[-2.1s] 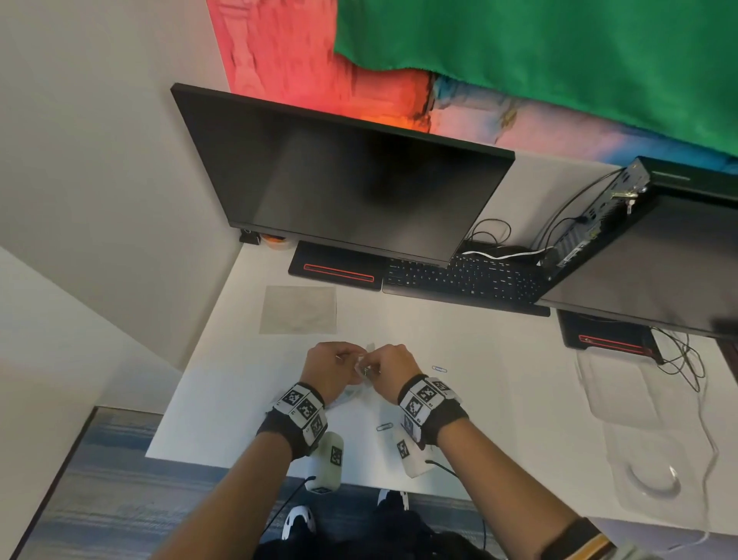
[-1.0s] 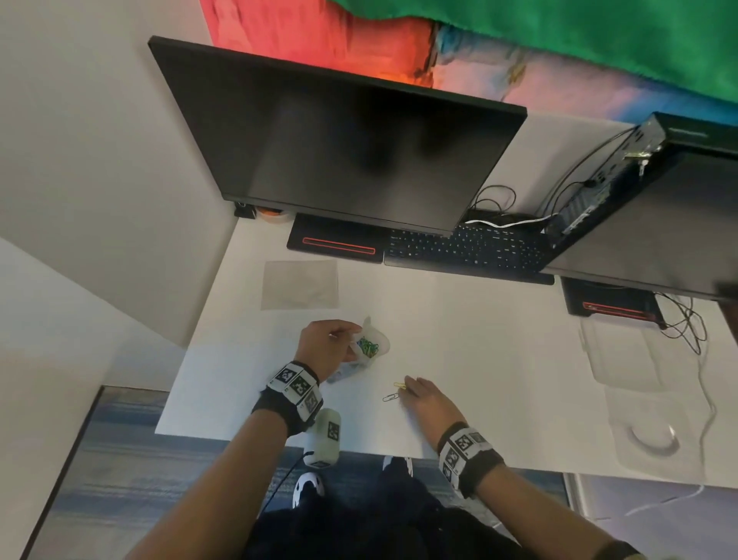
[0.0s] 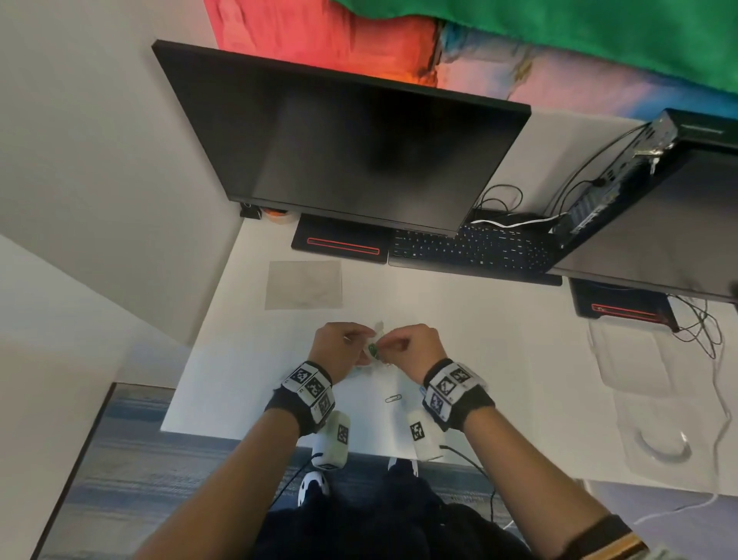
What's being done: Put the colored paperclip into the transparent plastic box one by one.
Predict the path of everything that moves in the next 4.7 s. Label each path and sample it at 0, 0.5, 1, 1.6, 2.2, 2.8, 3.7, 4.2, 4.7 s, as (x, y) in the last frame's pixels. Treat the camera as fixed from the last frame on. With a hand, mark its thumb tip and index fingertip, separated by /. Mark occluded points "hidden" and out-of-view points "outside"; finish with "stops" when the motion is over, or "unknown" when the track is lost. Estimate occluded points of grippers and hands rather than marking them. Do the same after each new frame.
clear zip bag of colored paperclips: (372, 350) (355, 350) (350, 349) (358, 348) (362, 352) (358, 353) (336, 362) (342, 361) (349, 356)
blue paperclip: (422, 379) (422, 379) (421, 380) hidden hidden (410, 386) (406, 385) hidden hidden
left hand: (360, 338)/(374, 336) (356, 336)/(369, 334) (347, 337)/(362, 333) (349, 336)/(362, 334) (347, 339)/(359, 336) (349, 337)/(365, 336) (339, 339)/(351, 337) stops
right hand: (379, 353)/(376, 346) (444, 415)/(456, 383) (423, 395)/(427, 367) (402, 413)/(384, 386) (408, 391)/(402, 391) (371, 354)/(365, 348) (399, 409)/(404, 381) (407, 404)/(394, 393) (394, 380)/(395, 375)

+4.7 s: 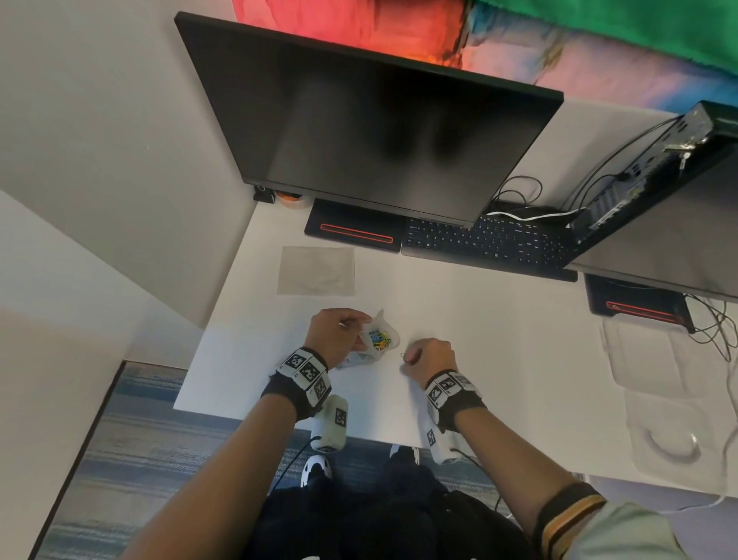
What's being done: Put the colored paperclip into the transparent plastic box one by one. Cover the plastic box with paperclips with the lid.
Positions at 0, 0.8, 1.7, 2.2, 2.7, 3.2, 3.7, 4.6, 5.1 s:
clear zip bag of colored paperclips: (377, 342) (373, 335) (385, 341) (424, 339) (443, 309) (460, 308) stops
flat empty plastic bag: (317, 270) (317, 270) (317, 270) (317, 270) (317, 270) (319, 270) (495, 275) (525, 332) hidden
transparent plastic box: (646, 357) (646, 357) (646, 357) (646, 357) (646, 357) (648, 352) (532, 334) (520, 326) (520, 326)
transparent lid with round dent: (672, 440) (672, 440) (672, 440) (672, 440) (672, 440) (672, 440) (672, 440) (624, 407) (546, 320)
left hand: (356, 325)/(369, 323) (355, 316)/(369, 317) (375, 311)/(387, 314) (437, 305)/(436, 308) (408, 270)/(407, 271) (344, 290)/(342, 281) (475, 293)/(481, 289) (510, 342)/(519, 323) (486, 304)/(480, 294)
right hand: (405, 369)/(405, 364) (415, 340)/(417, 352) (404, 329)/(401, 328) (437, 313)/(435, 322) (471, 292)/(466, 293) (605, 362)/(624, 341) (518, 349)/(508, 332) (641, 405)/(659, 408) (581, 311)/(571, 301)

